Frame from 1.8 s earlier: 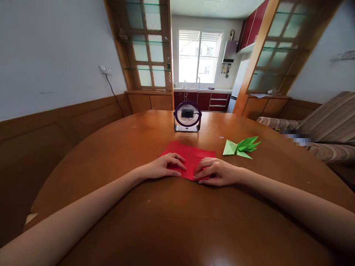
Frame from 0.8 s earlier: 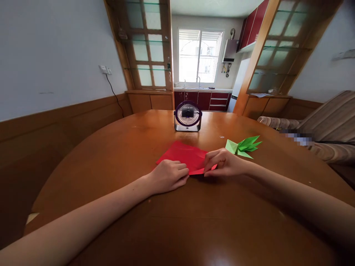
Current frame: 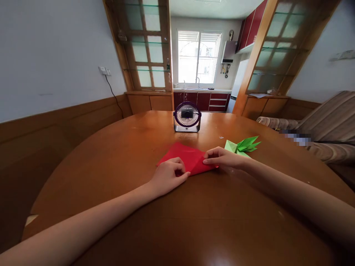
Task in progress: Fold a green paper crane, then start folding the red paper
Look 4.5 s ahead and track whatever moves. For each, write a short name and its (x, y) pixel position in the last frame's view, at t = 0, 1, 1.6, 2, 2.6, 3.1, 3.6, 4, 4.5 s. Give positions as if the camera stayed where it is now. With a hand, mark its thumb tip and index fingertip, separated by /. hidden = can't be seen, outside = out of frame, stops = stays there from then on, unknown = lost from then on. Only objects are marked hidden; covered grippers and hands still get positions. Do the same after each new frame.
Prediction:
left hand: (189, 173)/(183, 180) (187, 170)/(180, 176) (187, 170)/(180, 175) (186, 172)/(182, 172) (185, 175)/(192, 173) (189, 172)/(190, 172) (190, 174)/(193, 165) (187, 173)/(192, 161) (186, 177)/(197, 160)
right hand: (203, 163)/(208, 166) (197, 160)/(194, 160) (197, 160)/(192, 158) (197, 160)/(192, 159) (198, 160)/(193, 159) (198, 160)/(195, 160) (198, 160)/(199, 160) (198, 160)/(199, 160) (198, 174)/(191, 175)

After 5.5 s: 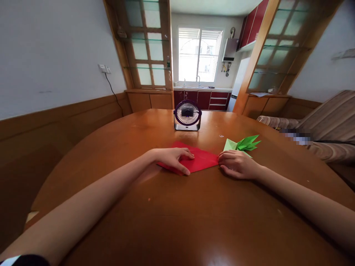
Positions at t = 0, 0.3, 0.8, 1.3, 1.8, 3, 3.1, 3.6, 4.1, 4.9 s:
red origami paper: (189, 158) (191, 157) (188, 153) (189, 153) (189, 167) (190, 168) (190, 167) (189, 169) (187, 171) (187, 172)
left hand: (189, 175)/(196, 160) (196, 172)/(197, 160) (192, 166)/(195, 166) (184, 168)/(190, 165) (171, 167)/(179, 172) (183, 167)/(186, 158) (183, 167)/(185, 157) (182, 165)/(181, 158) (183, 166)/(184, 154) (182, 169)/(186, 169)
right hand: (222, 168)/(219, 170) (221, 165)/(218, 167) (218, 168)/(211, 167) (213, 177)/(205, 176) (198, 149)/(193, 148) (198, 149)/(197, 140) (198, 150)/(196, 142) (197, 160)/(191, 155) (196, 170)/(187, 161) (196, 172)/(188, 166)

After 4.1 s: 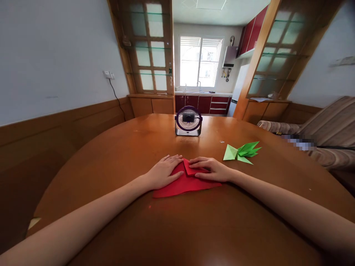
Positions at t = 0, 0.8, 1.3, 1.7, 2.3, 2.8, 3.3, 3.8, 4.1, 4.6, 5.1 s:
left hand: (183, 173)/(185, 160) (183, 176)/(187, 176) (182, 179)/(188, 178) (182, 180)/(189, 179) (185, 179)/(188, 179) (184, 180)/(187, 181) (185, 179)/(187, 181) (185, 179)/(186, 180) (185, 178)/(187, 180) (184, 176)/(187, 178) (186, 175)/(190, 163)
right hand: (197, 177)/(188, 168) (197, 179)/(189, 173) (196, 179)/(189, 175) (196, 175)/(188, 170) (194, 175)/(188, 168) (193, 175)/(185, 165) (193, 173)/(188, 167) (215, 180)/(209, 180) (223, 184)/(220, 185) (209, 181)/(200, 178) (206, 182)/(196, 179)

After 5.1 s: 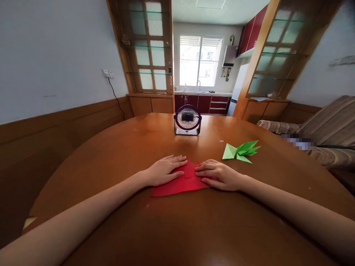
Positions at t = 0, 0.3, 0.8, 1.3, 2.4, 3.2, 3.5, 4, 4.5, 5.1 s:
red origami paper: (187, 177) (187, 178) (194, 177) (195, 176) (188, 172) (189, 173) (188, 172) (188, 168) stops
left hand: (184, 174)/(189, 162) (180, 169)/(185, 165) (181, 179)/(186, 175) (183, 186)/(187, 174) (190, 188)/(187, 164) (181, 181)/(182, 181) (179, 175)/(172, 179) (174, 170)/(174, 165) (188, 183)/(197, 174) (188, 185)/(196, 171)
right hand: (204, 181)/(195, 178) (202, 181)/(194, 175) (198, 164)/(191, 160) (202, 173)/(196, 172) (200, 189)/(192, 174) (207, 174)/(198, 168) (207, 174)/(199, 168) (203, 168)/(199, 163) (203, 167)/(198, 164) (208, 178)/(198, 175)

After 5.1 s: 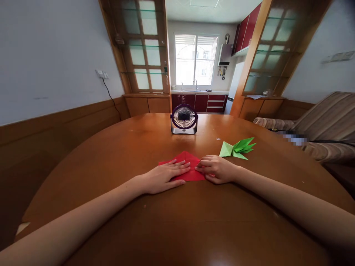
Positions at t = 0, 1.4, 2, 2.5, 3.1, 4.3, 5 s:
red origami paper: (188, 167) (189, 165) (188, 167) (191, 155) (189, 166) (187, 162) (187, 163)
left hand: (185, 183)/(193, 169) (185, 167)/(187, 156) (185, 167)/(182, 156) (184, 150)/(188, 148) (175, 170)/(185, 171) (191, 177)/(202, 177) (192, 178)/(206, 174)
right hand: (205, 176)/(196, 173) (214, 170)/(215, 174) (209, 169)/(205, 168) (208, 158)/(204, 150) (211, 170)/(202, 171) (207, 171)/(209, 170) (205, 167)/(209, 166)

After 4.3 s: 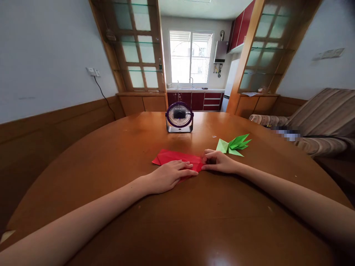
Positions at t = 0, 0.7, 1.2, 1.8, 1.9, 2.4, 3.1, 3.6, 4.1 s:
left hand: (186, 176)/(198, 176) (187, 177)/(201, 172) (188, 178)/(202, 172) (186, 177)/(199, 174) (186, 177)/(199, 174) (189, 178)/(199, 174) (179, 176)/(188, 170) (171, 166)/(174, 161) (172, 164)/(175, 165)
right hand: (202, 169)/(205, 168) (201, 165)/(204, 164) (210, 168)/(205, 172) (210, 175)/(200, 173) (211, 174)/(201, 174) (214, 168)/(212, 171) (207, 169)/(197, 168) (197, 161)/(195, 159) (188, 162)/(184, 160)

